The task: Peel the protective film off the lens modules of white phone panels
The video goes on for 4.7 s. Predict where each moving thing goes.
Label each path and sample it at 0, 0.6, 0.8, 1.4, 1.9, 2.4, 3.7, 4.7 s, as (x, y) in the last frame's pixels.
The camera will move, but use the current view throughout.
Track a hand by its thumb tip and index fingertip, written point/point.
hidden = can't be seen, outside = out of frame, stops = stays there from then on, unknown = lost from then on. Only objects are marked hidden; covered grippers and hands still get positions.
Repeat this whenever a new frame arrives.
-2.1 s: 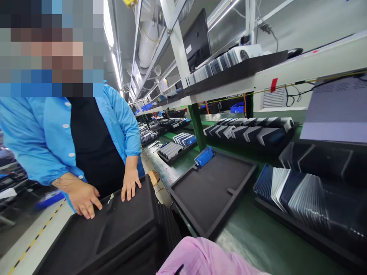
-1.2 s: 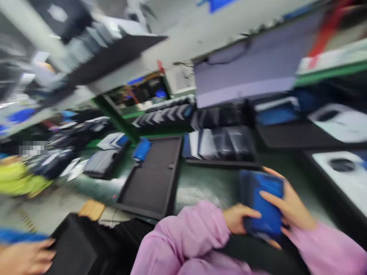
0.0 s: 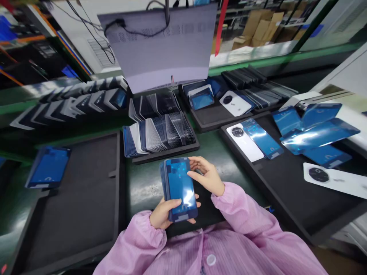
stack of white phone panels: (179, 189) (180, 185) (179, 185) (184, 168) (196, 180) (188, 183) (184, 188) (181, 188)
white phone back panel: hidden hidden hidden hidden (193, 179) (186, 183) (186, 188) (180, 187)
left hand: (182, 199)/(190, 184) (183, 196)/(189, 183) (184, 196)/(189, 182) (194, 188)/(192, 181) (197, 203)/(179, 169) (191, 187)/(191, 180) (186, 184)/(173, 167) (179, 179)/(176, 166)
right hand: (189, 172)/(188, 159) (186, 175)/(188, 157) (184, 182)/(184, 163) (194, 192)/(199, 149) (198, 186)/(185, 163) (195, 174)/(196, 149) (189, 172)/(193, 173) (187, 191)/(185, 193)

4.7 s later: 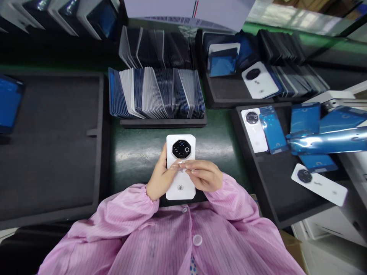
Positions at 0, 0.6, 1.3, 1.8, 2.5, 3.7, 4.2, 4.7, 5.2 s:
white phone back panel: (181, 167) (181, 167) (224, 145) (213, 142) (213, 142) (213, 142) (213, 142) hidden hidden
white phone back panel: hidden hidden (180, 168) (180, 166) (178, 163) (178, 163) (188, 163) (214, 147) (214, 144)
left hand: (181, 158)/(178, 142) (180, 159)/(172, 140) (178, 159)/(174, 144) (179, 159)/(170, 140) (175, 155)/(173, 141) (175, 155)/(173, 142) (181, 162)/(173, 143) (179, 158)/(173, 142) (178, 159)/(170, 141)
right hand: (188, 173)/(189, 177) (190, 167)/(189, 167) (228, 137)/(246, 124) (190, 149)/(194, 142) (182, 165)/(178, 169) (184, 161)/(177, 162) (194, 148)/(205, 128) (216, 135)/(227, 126) (187, 147)/(188, 150)

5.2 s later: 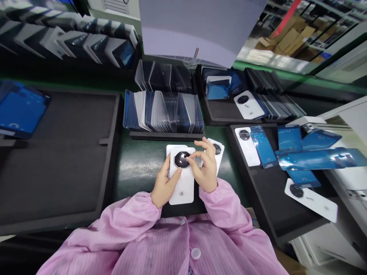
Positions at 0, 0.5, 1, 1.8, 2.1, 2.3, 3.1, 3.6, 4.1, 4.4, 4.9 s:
white phone back panel: (182, 175) (180, 172) (180, 172) (180, 175) (180, 174) (181, 174) (210, 160) (211, 157) stops
right hand: (189, 157)/(190, 159) (184, 174)/(182, 171) (183, 174)/(181, 171) (187, 171)/(181, 172) (186, 178)/(181, 176) (182, 167)/(193, 147) (212, 153)/(221, 144) (187, 157)/(191, 153) (187, 173)/(183, 176) (187, 176)/(187, 174) (188, 174)/(186, 172)

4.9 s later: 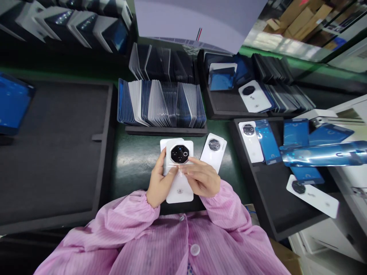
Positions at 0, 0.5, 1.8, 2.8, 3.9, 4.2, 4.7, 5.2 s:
white phone back panel: (179, 171) (178, 173) (210, 159) (268, 162) stops
right hand: (189, 174)/(186, 174) (189, 161)/(189, 150) (221, 161)/(217, 162) (187, 153)/(190, 147) (182, 171)/(179, 174) (181, 176)/(180, 177) (181, 176)/(180, 177) (182, 172)/(180, 174)

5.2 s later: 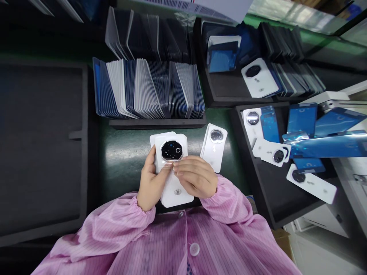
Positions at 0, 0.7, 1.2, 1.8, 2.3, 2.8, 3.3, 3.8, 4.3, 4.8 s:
white phone back panel: (174, 170) (175, 170) (224, 143) (220, 151) stops
left hand: (170, 162)/(160, 144) (172, 161)/(161, 144) (173, 163)/(164, 145) (173, 164)/(162, 144) (176, 168)/(165, 144) (176, 169)/(168, 147) (176, 163)/(168, 144) (182, 167)/(173, 147) stops
right hand: (177, 174)/(175, 177) (180, 165)/(181, 152) (228, 135)/(242, 123) (179, 154)/(184, 147) (186, 152)/(189, 148) (188, 153)/(192, 150) (183, 162)/(176, 160) (192, 151)/(190, 150) (191, 152)/(188, 153) (188, 152)/(184, 153)

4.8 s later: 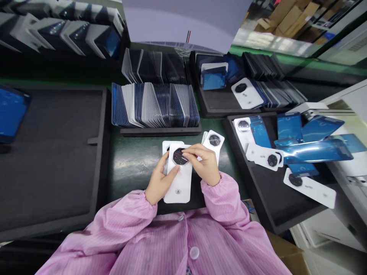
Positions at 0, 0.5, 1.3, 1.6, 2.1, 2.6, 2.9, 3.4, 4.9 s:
white phone back panel: (178, 173) (178, 172) (180, 173) (175, 169) (173, 168) (173, 168) (174, 169) (212, 155) (203, 154)
left hand: (179, 165)/(171, 151) (179, 164)/(171, 151) (179, 168)/(172, 152) (173, 161)/(167, 149) (172, 161)/(167, 150) (171, 162)/(166, 149) (173, 161)/(167, 150) (171, 160)/(164, 149) (169, 162)/(162, 148)
right hand: (185, 153)/(181, 153) (184, 151)/(182, 147) (186, 153)/(188, 156) (176, 167)/(172, 169) (174, 174)/(167, 175) (174, 173)/(169, 172) (175, 162)/(186, 140) (216, 144)/(227, 133) (177, 173)/(175, 177)

